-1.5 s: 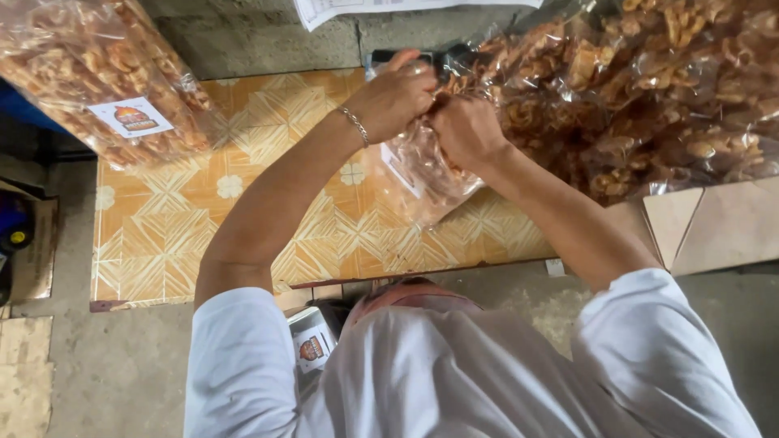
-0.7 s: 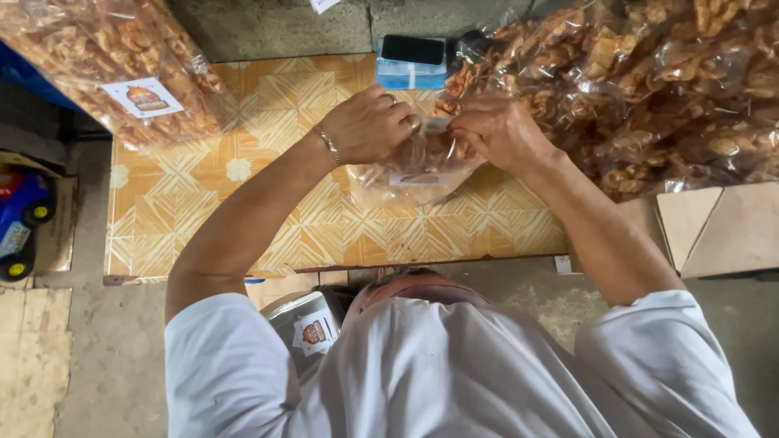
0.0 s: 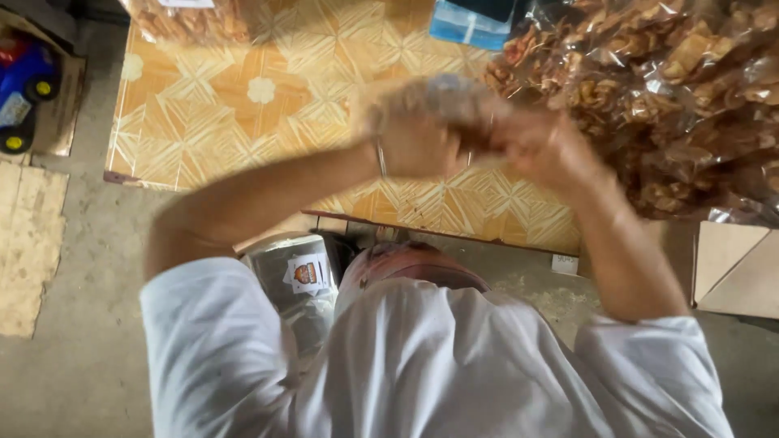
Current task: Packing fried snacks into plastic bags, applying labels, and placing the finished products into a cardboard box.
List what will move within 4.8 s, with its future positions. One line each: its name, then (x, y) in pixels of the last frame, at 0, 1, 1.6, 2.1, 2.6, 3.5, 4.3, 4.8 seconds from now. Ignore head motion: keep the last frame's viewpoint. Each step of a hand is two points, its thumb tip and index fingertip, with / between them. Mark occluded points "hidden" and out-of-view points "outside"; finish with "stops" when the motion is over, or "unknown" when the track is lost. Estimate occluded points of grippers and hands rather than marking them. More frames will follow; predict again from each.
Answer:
large labelled bag of snacks: (426, 116) (405, 156) (411, 118) (326, 36) outside outside hidden hidden
left hand: (465, 150)/(489, 160) (433, 236)/(435, 233) (427, 106)/(412, 109) outside outside/(65, 29) outside/(108, 40) (214, 226)/(215, 229) (321, 304)/(314, 326)
right hand: (508, 139)/(502, 156) (398, 190)/(387, 167) (450, 98)/(438, 104) outside outside unknown

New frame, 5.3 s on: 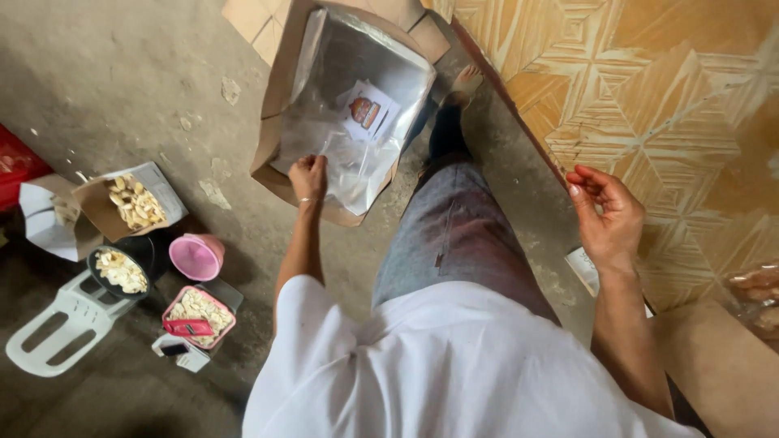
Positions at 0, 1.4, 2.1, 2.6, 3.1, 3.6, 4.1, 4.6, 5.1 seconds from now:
large clear plastic bag: (335, 158) outside outside (773, 48) outside outside stops
bunch of small snack packets: hidden hidden hidden hidden outside outside outside (750, 234) outside
left hand: (322, 158)/(318, 173) outside outside (654, 125)/(637, 90) outside outside outside (717, 176)/(743, 167) outside
right hand: (573, 185)/(579, 168) outside outside (718, 151)/(742, 132) outside outside outside (754, 276)/(755, 273) outside

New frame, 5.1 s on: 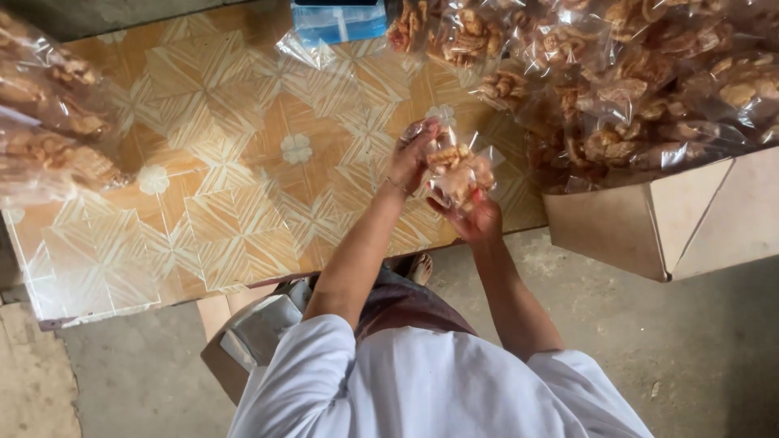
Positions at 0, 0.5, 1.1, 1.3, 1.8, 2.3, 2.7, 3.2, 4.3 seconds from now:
large clear plastic bag: (341, 103) (351, 130) (352, 142) (353, 147) (349, 149) (334, 169) (344, 162) (423, 159) (427, 173)
bunch of small snack packets: (456, 173) (455, 182) (366, 188) (365, 190) (375, 183) (357, 176) (344, 172) (390, 138) (404, 146)
left hand: (437, 123)/(438, 119) (393, 200)/(380, 179) (355, 185)/(360, 189) (331, 174)/(329, 175) (361, 179)/(354, 177) (438, 196)/(436, 157) (451, 204)/(442, 201) (389, 190)/(393, 196) (375, 182)/(431, 135)
right hand: (483, 188)/(461, 165) (480, 203)/(456, 164) (408, 195)/(376, 168) (382, 206)/(384, 186) (360, 200)/(365, 177) (367, 201)/(372, 174) (364, 173)/(375, 163) (380, 166)/(400, 131) (404, 156)/(414, 120)

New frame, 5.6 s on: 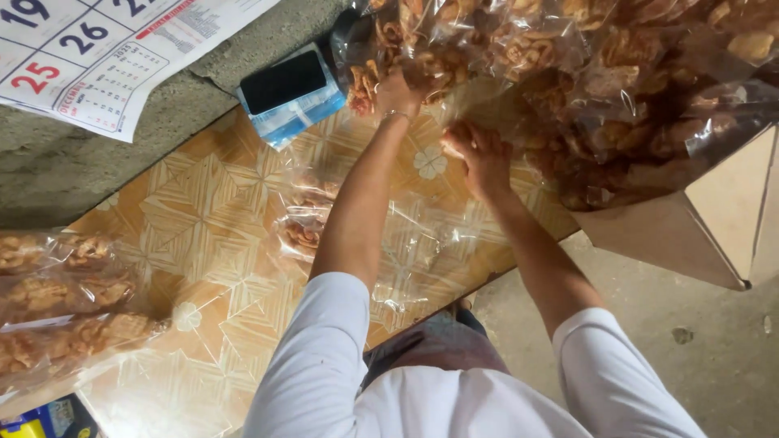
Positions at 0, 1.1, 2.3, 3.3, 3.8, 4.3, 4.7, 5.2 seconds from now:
large clear plastic bag: (371, 237) (371, 237) (371, 237) (371, 237) (371, 237) (369, 240) (374, 238) (344, 262)
bunch of small snack packets: (460, 137) (436, 184) (453, 187) (491, 183) (499, 213) (500, 302) (503, 306) (413, 272)
small snack packet: (432, 73) (409, 100) (409, 100) (437, 132) (469, 181) hidden hidden hidden
left hand: (434, 80)/(401, 69) (403, 155)/(405, 156) (440, 160)/(423, 152) (433, 114)/(431, 103) (436, 224)/(424, 199) (439, 278)/(414, 262) (414, 268)/(410, 267) (408, 298)/(406, 298)
right hand: (470, 161)/(451, 135) (446, 147)/(452, 140) (453, 186)/(472, 168) (515, 192)/(494, 176) (528, 211)/(504, 203) (506, 304)/(516, 298) (514, 302)/(514, 284) (407, 279)/(410, 248)

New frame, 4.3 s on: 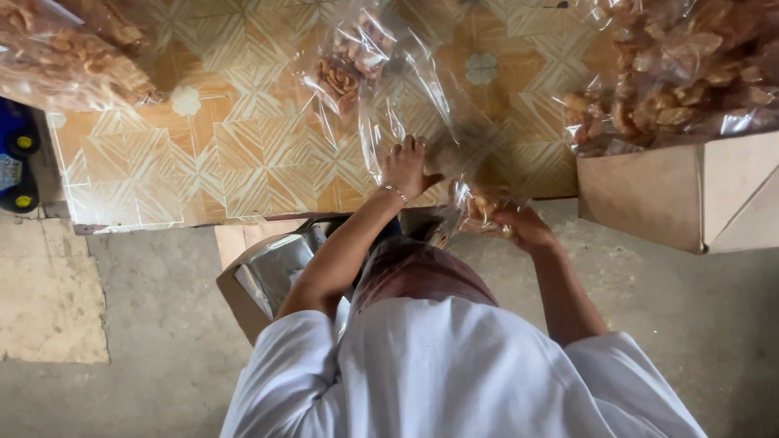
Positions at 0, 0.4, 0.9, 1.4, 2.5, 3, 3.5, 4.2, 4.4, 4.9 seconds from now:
large clear plastic bag: (396, 103) (400, 107) (375, 88) (360, 102) (355, 80) (387, 97) (425, 107) (422, 104) (419, 111) (417, 101)
bunch of small snack packets: (351, 63) (351, 63) (351, 63) (351, 63) (351, 63) (351, 63) (391, 55) (365, 66) (361, 74) (345, 67)
bunch of small snack packets: (484, 211) (482, 221) (428, 131) (382, 132) (337, 72) (339, 84) (372, 103) (367, 117) (364, 120) (341, 115)
left hand: (438, 176)/(424, 149) (420, 156)/(417, 155) (412, 156)/(409, 157) (282, 105)/(284, 124) (372, 174)/(378, 172) (416, 186)/(425, 184) (406, 63)/(406, 27) (395, 68)/(392, 32) (394, 69)/(392, 37) (389, 64)/(384, 31)
right hand: (490, 214)/(501, 214) (495, 220)/(502, 207) (422, 135)/(438, 109) (371, 150)/(378, 106) (330, 89)/(347, 52) (341, 120)/(345, 90) (381, 110)/(365, 87) (401, 40)/(396, 39) (410, 64)/(399, 37) (386, 108)/(396, 85)

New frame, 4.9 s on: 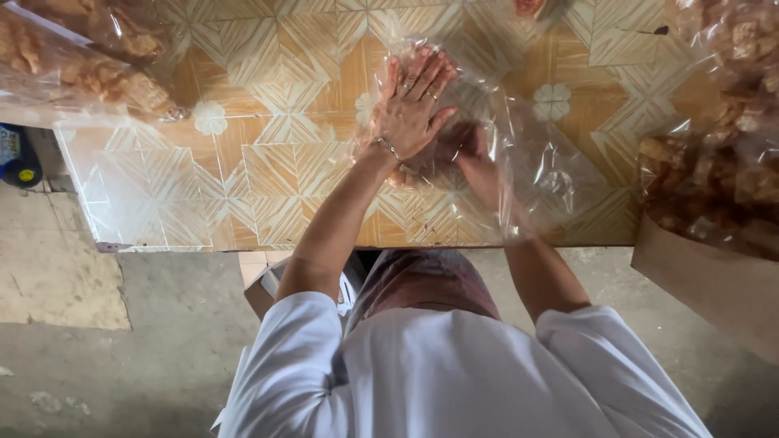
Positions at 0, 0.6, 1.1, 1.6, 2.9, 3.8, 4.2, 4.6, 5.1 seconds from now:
large clear plastic bag: (481, 146) (453, 153) (424, 142) (400, 128) (427, 135) stops
bunch of small snack packets: (402, 103) (389, 107) (387, 96) (376, 72) (385, 73) stops
bunch of small snack packets: (396, 162) (365, 144) (355, 123) (335, 103) (343, 118) stops
small snack packet: hidden hidden hidden hidden (593, 180) (587, 142) (604, 173) (592, 180) (584, 179)
small snack packet: hidden hidden hidden hidden hidden (716, 74) (716, 74) (613, 68) (642, 207)
small snack packet: hidden hidden hidden hidden (752, 20) (631, 77) stops
left hand: (458, 109)/(453, 65) (465, 120)/(458, 72) (457, 125)/(458, 78) (430, 96)/(448, 68) (728, 82)/outside (600, 125)/(578, 88) (604, 85)/(605, 67) (570, 61)/(562, 46) (573, 130)/(552, 137)
right hand: (446, 153)/(458, 124) (401, 184)/(392, 180) (381, 180)/(380, 167) (448, 147)/(452, 102) (576, 177)/(591, 175) (608, 155)/(636, 139) (621, 181)/(607, 166) (602, 186)/(596, 167) (606, 177)/(592, 170)

